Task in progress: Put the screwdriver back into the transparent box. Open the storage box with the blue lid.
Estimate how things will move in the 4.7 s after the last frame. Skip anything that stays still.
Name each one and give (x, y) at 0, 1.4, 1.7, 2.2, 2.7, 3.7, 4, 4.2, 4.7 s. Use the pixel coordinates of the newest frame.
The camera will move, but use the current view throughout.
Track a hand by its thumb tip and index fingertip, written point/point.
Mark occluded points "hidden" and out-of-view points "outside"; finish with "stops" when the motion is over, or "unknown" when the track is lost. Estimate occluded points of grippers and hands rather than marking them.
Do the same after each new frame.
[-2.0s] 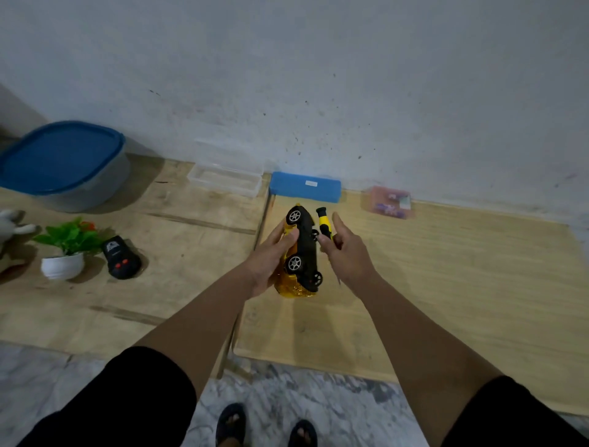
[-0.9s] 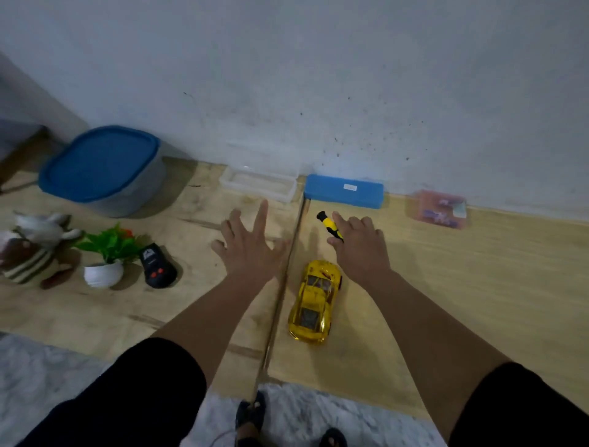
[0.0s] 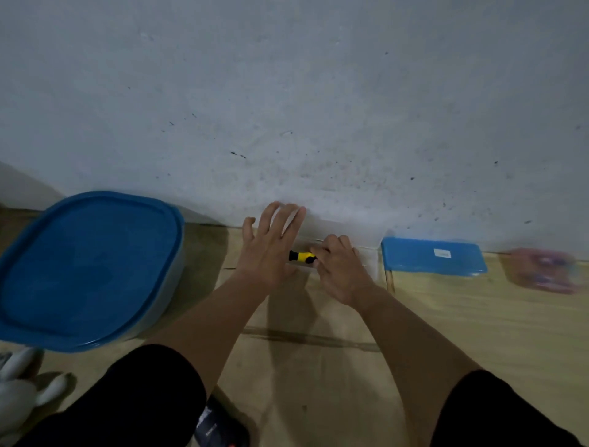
blue storage box lid: (85, 269) (85, 269) (85, 269) (85, 269) (85, 269) (73, 268) (65, 268) (56, 270) (16, 255)
left hand: (294, 271)/(295, 207) (302, 245)/(310, 225) (303, 250)/(302, 217) (96, 341)/(56, 252) (45, 345)/(12, 262) (70, 344)/(19, 260) (64, 343)/(32, 269) (66, 340)/(25, 258) outside
right hand: (313, 256)/(309, 245) (350, 269)/(338, 241) (328, 256)/(331, 217) (154, 340)/(147, 263) (50, 364)/(56, 295) (93, 346)/(117, 310) (94, 338)/(115, 311) (84, 333)/(90, 310) (27, 293)/(89, 262)

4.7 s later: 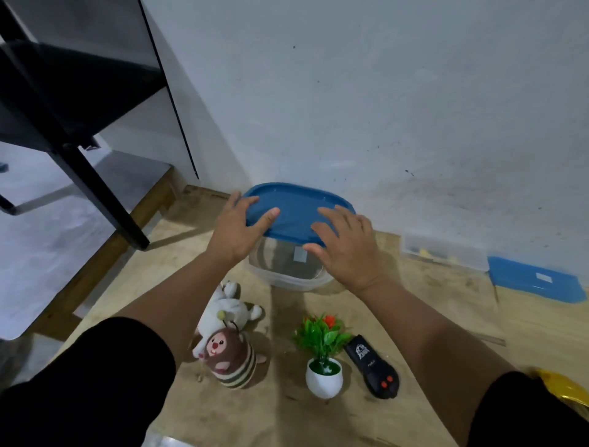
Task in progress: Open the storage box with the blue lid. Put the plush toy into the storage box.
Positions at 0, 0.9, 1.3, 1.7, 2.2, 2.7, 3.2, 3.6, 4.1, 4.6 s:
blue storage box lid: (294, 212) (296, 214) (264, 214) (269, 234) (408, 289) (432, 327) (432, 324) (450, 319) stops
bunch of plush toys: (225, 336) (225, 336) (225, 336) (225, 336) (225, 336) (225, 336) (225, 336) (225, 336) (204, 330) (199, 323)
left hand: (278, 205)/(257, 196) (279, 231)/(241, 210) (227, 239)/(186, 213) (198, 256)/(183, 237) (386, 333)/(358, 292) (437, 378)/(396, 312) (420, 338)/(393, 304) (288, 316)/(268, 287) (195, 361)/(187, 295) (187, 346)/(187, 297)
right hand: (309, 234)/(320, 226) (305, 264)/(341, 214) (260, 284)/(307, 218) (257, 329)/(307, 252) (430, 390)/(487, 313) (477, 413)/(505, 335) (456, 393)/(479, 318) (321, 401)/(333, 311) (208, 396)/(208, 303) (192, 382)/(197, 321)

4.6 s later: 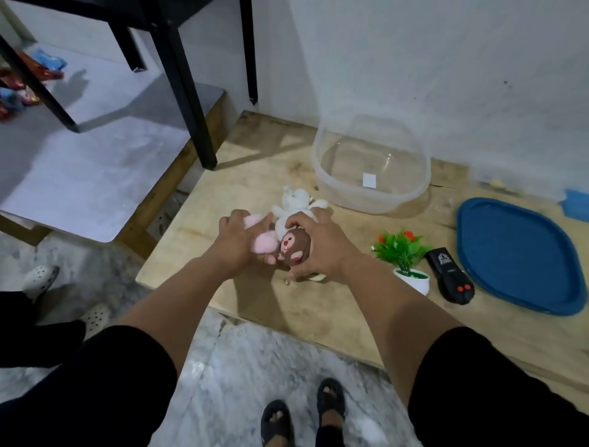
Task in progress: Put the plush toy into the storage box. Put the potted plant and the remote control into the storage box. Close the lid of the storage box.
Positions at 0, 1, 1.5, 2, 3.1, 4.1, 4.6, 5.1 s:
bunch of plush toys: (286, 232) (369, 156) (384, 165) stops
small plant in white pot: (405, 263) (405, 263) (405, 263) (411, 265) (377, 144) (356, 140) stops
black remote control: (450, 276) (450, 276) (450, 276) (453, 276) (425, 151) (381, 145) stops
left hand: (274, 254)/(270, 210) (369, 174)/(358, 127) (418, 198)/(377, 159) (438, 317)/(421, 248) (392, 184)/(381, 134) (383, 151)/(369, 90) (525, 239)/(499, 184) (506, 277)/(482, 226)
right hand: (287, 281)/(286, 228) (373, 182)/(367, 137) (412, 207)/(426, 151) (432, 308)/(443, 250) (413, 177)/(424, 123) (390, 138)/(415, 93) (523, 241)/(544, 207) (540, 270)/(562, 242)

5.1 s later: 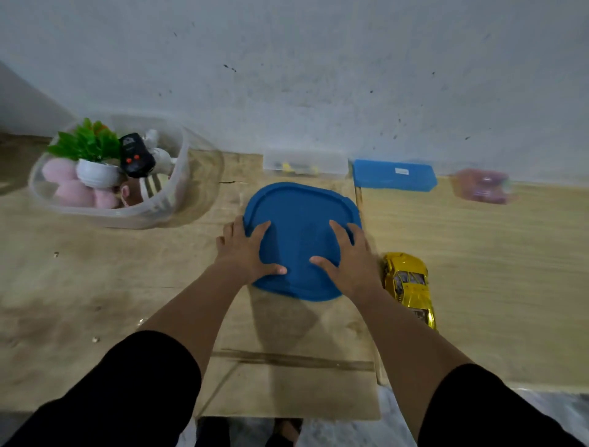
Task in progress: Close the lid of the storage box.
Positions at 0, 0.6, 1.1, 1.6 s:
blue storage box lid: (301, 241) (208, 175) (105, 157) (109, 164)
left hand: (286, 266)/(267, 217) (201, 216)/(154, 153) (90, 194)/(59, 137) (93, 201)/(80, 139)
right hand: (313, 252)/(335, 218) (219, 188)/(243, 144) (107, 166)/(136, 135) (114, 167)/(148, 138)

